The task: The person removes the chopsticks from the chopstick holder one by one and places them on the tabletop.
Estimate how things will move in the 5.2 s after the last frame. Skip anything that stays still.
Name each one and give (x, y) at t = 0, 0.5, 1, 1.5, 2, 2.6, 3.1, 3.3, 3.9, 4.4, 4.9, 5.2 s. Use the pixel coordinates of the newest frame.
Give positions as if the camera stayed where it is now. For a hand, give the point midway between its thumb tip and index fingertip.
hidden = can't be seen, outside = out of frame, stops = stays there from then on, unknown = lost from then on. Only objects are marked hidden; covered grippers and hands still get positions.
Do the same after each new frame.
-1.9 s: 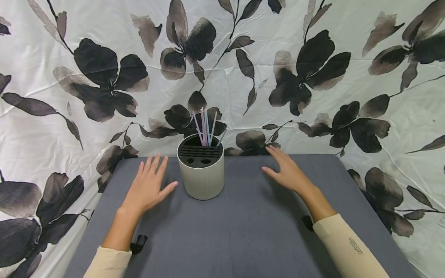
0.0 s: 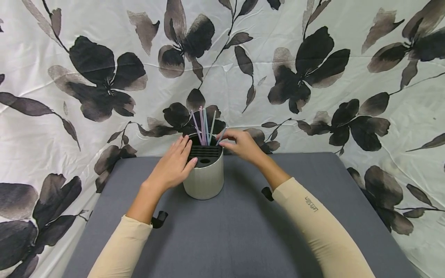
light blue chopstick: (221, 137) (220, 133) (226, 124) (240, 109) (256, 109) (260, 140) (259, 159) (257, 165) (252, 179) (249, 186) (248, 189) (247, 190)
right hand: (223, 142) (223, 135) (230, 122) (245, 106) (263, 104) (267, 132) (265, 147) (263, 151) (257, 165) (253, 171) (251, 174) (251, 175)

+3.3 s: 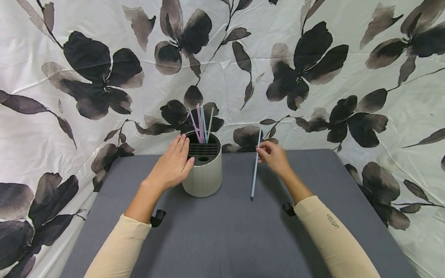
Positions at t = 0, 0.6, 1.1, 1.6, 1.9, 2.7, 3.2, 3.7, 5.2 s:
light blue chopstick: (256, 163) (250, 177) (248, 184) (247, 187) stops
pale green chopstick: (210, 125) (210, 125) (210, 125) (210, 125) (210, 125) (210, 125) (210, 125) (210, 125) (209, 116)
right hand: (262, 149) (256, 163) (251, 169) (249, 172) (249, 173) (250, 170) (240, 151) (225, 131) (214, 120)

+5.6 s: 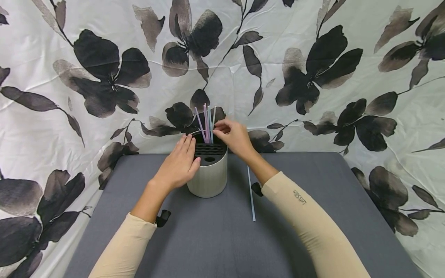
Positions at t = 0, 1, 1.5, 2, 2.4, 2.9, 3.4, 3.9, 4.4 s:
light blue chopstick: (211, 124) (216, 130) (230, 118) (261, 106) (277, 131) (277, 167) (268, 185) (266, 193) (266, 196)
right hand: (219, 129) (222, 131) (237, 111) (270, 97) (285, 121) (283, 153) (272, 171) (269, 178) (267, 180)

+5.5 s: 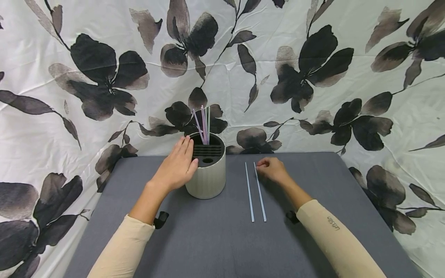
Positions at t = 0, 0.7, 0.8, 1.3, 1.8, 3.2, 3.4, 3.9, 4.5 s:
pale green chopstick: (209, 125) (209, 125) (209, 125) (209, 125) (210, 124) (255, 105) (258, 122) (273, 149) (274, 176)
right hand: (263, 168) (237, 135) (232, 130) (215, 126) (215, 125) (263, 97) (269, 106) (279, 136) (277, 161)

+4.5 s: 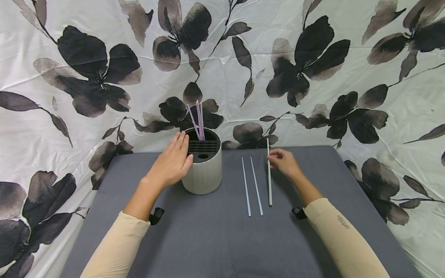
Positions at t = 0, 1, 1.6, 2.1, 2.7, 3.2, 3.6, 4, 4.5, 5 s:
pale green chopstick: (269, 171) (267, 185) stops
pale green chopstick: (202, 121) (202, 121) (202, 121) (202, 121) (202, 121) (202, 121) (201, 120) (203, 120) (212, 114) (230, 98)
right hand: (274, 156) (269, 169) (269, 170) (261, 156) (233, 129) (212, 120) (207, 119) (208, 118) (218, 106) (241, 87)

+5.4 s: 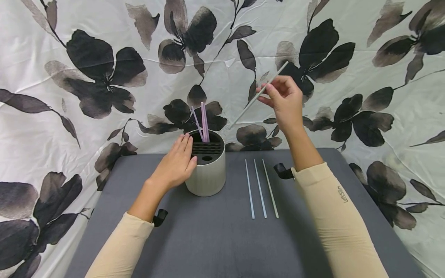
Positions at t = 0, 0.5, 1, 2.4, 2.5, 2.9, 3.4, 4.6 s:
pale green chopstick: (258, 96) (281, 123) (285, 153) (280, 187) stops
right hand: (272, 84) (293, 113) (293, 140) (281, 170) (281, 170) (281, 171) (282, 170) (238, 130)

